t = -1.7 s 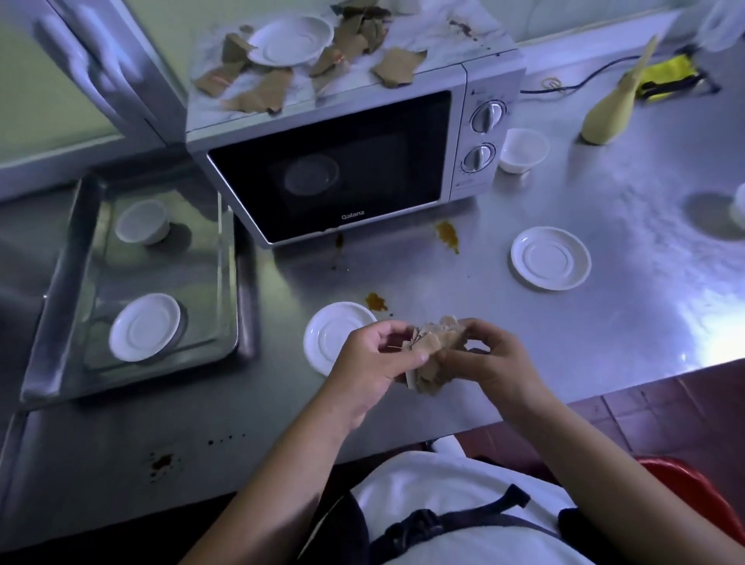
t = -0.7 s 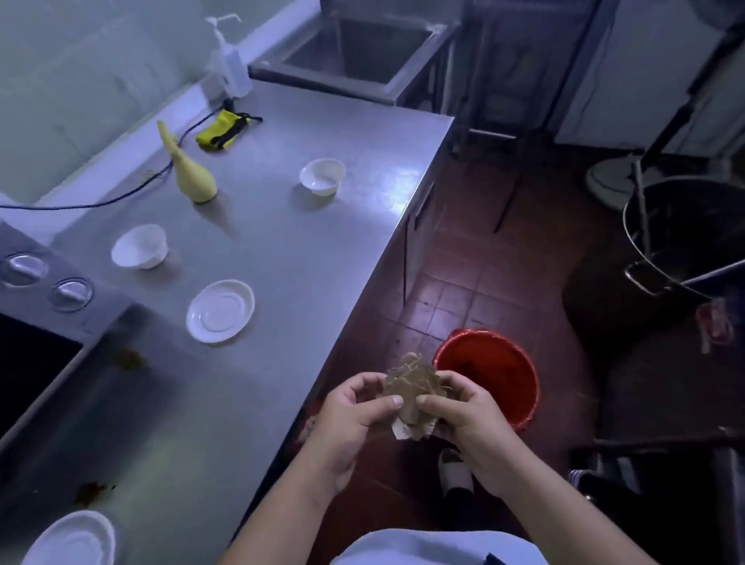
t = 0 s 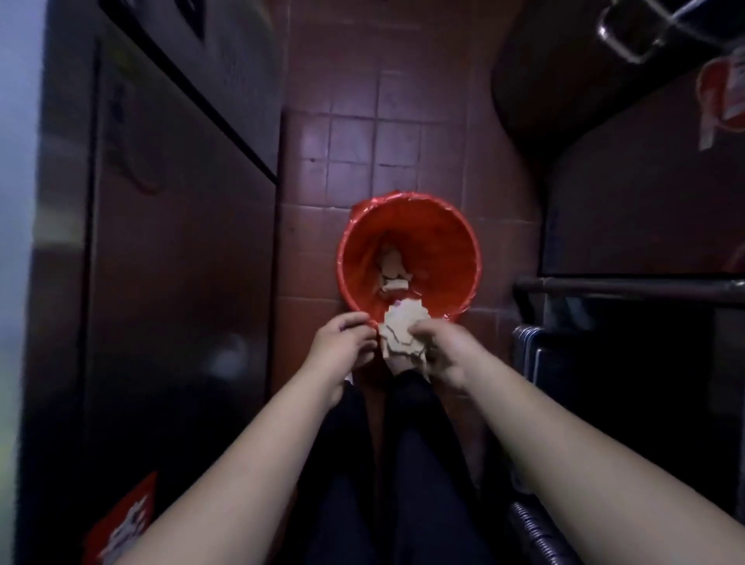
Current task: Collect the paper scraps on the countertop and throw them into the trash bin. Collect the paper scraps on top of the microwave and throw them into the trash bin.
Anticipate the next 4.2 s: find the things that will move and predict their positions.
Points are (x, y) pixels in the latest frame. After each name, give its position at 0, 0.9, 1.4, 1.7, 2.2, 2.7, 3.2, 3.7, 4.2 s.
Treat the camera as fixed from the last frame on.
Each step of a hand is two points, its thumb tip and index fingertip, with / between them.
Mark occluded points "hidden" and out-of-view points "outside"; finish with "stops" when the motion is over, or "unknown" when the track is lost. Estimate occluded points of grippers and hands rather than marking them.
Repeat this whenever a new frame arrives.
bunch of brown paper scraps: (404, 327) (367, 320) hidden hidden hidden hidden hidden hidden hidden
left hand: (375, 335)/(375, 322) (300, 478)/(304, 456) unknown
right hand: (409, 336)/(407, 331) (365, 346)/(355, 348) unknown

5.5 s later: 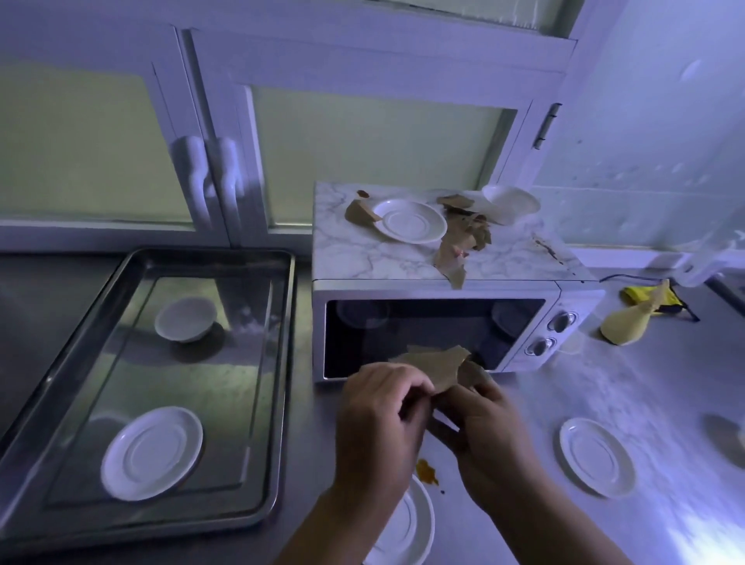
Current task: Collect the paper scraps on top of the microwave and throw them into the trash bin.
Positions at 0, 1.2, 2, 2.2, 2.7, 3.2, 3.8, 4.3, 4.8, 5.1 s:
bunch of torn brown paper scraps: (436, 369) (547, 399) (497, 384) (493, 393) (511, 434) (537, 439) (602, 419) (567, 425) (552, 439) (566, 446)
left hand: (422, 393)/(427, 388) (377, 233)/(370, 200) (530, 372)/(524, 361) (514, 385)/(528, 381) (543, 441)/(550, 432) (583, 449)/(590, 420) (469, 276)/(453, 251) (594, 374)/(601, 354) (581, 457)/(589, 417) (609, 466)/(611, 425)
right hand: (427, 390)/(428, 368) (573, 401)/(576, 388) (527, 386)/(523, 380) (526, 392)/(526, 385) (555, 432)/(555, 426) (583, 442)/(591, 440) (667, 423)/(656, 420) (626, 425)/(618, 421) (636, 452)/(614, 442) (642, 451)/(620, 450)

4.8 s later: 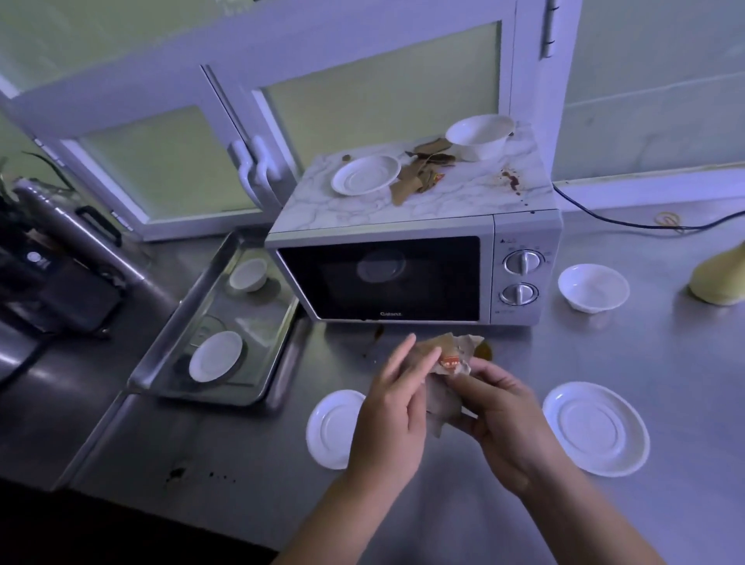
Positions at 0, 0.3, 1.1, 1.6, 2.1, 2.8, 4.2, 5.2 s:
bunch of torn brown paper scraps: (447, 375) (457, 381) (361, 358) (338, 367) (349, 366) (361, 370) (361, 398) (355, 329)
left hand: (415, 380)/(436, 345) (432, 389)/(454, 354) (351, 370)/(349, 359) (326, 376)/(329, 371) (338, 381)/(335, 370) (356, 383)/(362, 363) (356, 398)/(362, 384) (340, 338)/(343, 321)
right hand: (448, 376)/(437, 366) (453, 375)/(447, 376) (413, 192)/(421, 189) (395, 192)/(395, 195) (415, 232)/(419, 208) (373, 375)/(366, 379) (374, 406)/(370, 381) (411, 202)/(421, 189)

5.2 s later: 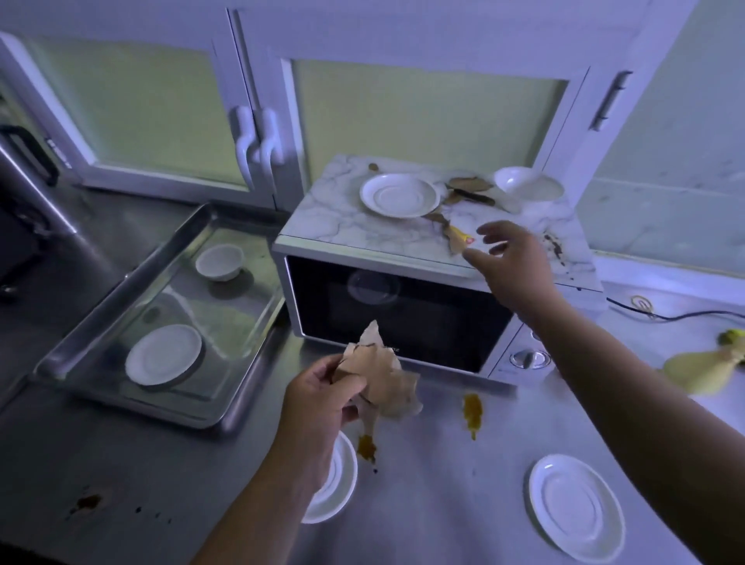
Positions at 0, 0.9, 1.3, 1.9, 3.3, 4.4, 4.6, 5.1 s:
bunch of torn brown paper scraps: (380, 379) (372, 401) (367, 409) (367, 411) (377, 383) (355, 302) (368, 317) (382, 364)
left hand: (359, 386)/(366, 367) (353, 413)/(360, 394) (350, 420)/(358, 401) (348, 431)/(347, 423) (363, 388)/(366, 367) (342, 307)/(349, 286) (356, 324)/(359, 304) (372, 369)/(373, 348)
right hand: (463, 247)/(473, 234) (485, 253)/(474, 251) (450, 299)/(467, 271) (416, 401)/(417, 416) (423, 321)/(434, 319) (463, 199)/(455, 200) (462, 212)/(439, 209) (474, 264)/(448, 254)

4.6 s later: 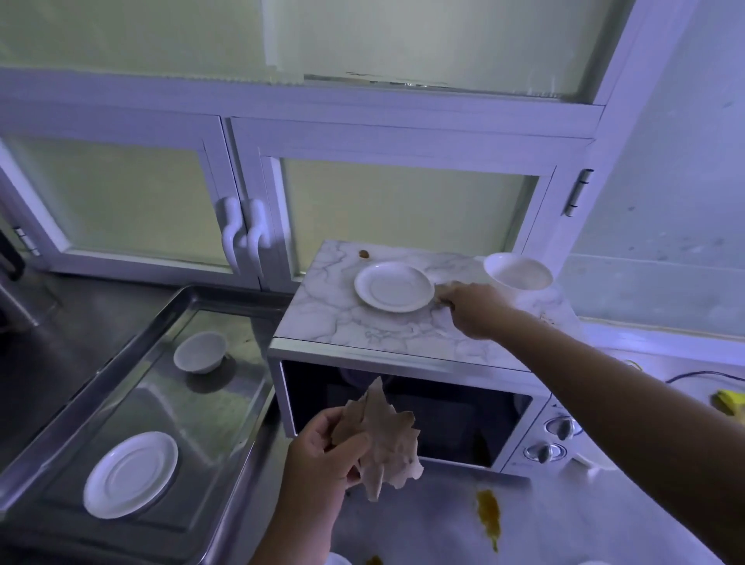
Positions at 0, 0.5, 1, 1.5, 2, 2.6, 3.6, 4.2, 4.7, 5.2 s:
bunch of torn brown paper scraps: (381, 439) (405, 500) (391, 528) (386, 553) outside (424, 528) outside hidden hidden outside
left hand: (368, 450)/(369, 424) (388, 502)/(389, 477) (371, 528)/(378, 501) (366, 551)/(371, 527) outside/(399, 526) (409, 530)/(404, 493) outside unknown
right hand: (459, 301)/(434, 297) (482, 364)/(455, 355) (446, 363)/(441, 351) (437, 417)/(438, 441) (418, 521)/(407, 516) (426, 518)/(420, 503) outside unknown

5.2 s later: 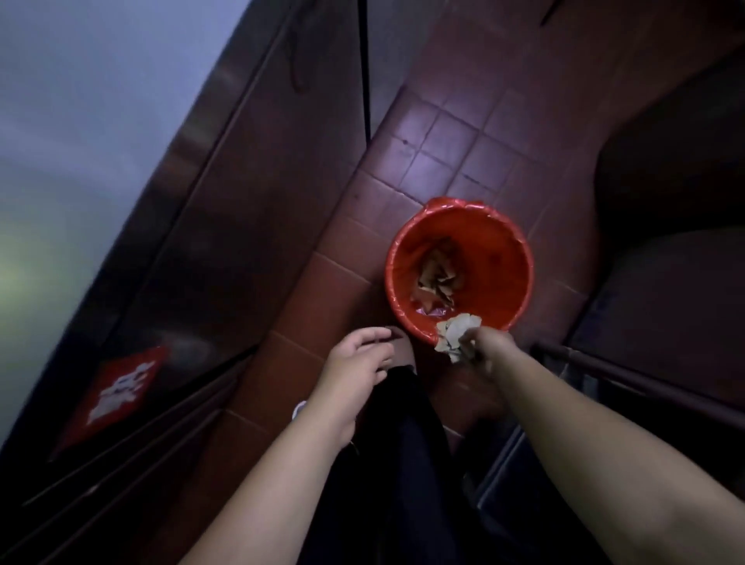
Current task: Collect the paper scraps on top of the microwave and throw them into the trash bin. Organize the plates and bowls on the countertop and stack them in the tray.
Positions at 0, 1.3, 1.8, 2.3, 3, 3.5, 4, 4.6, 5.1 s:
bunch of torn brown paper scraps: (458, 335) outside hidden hidden hidden hidden hidden hidden hidden
left hand: (391, 348)/(395, 334) outside outside outside outside outside outside outside outside
right hand: (463, 347)/(461, 340) outside outside outside outside outside unknown

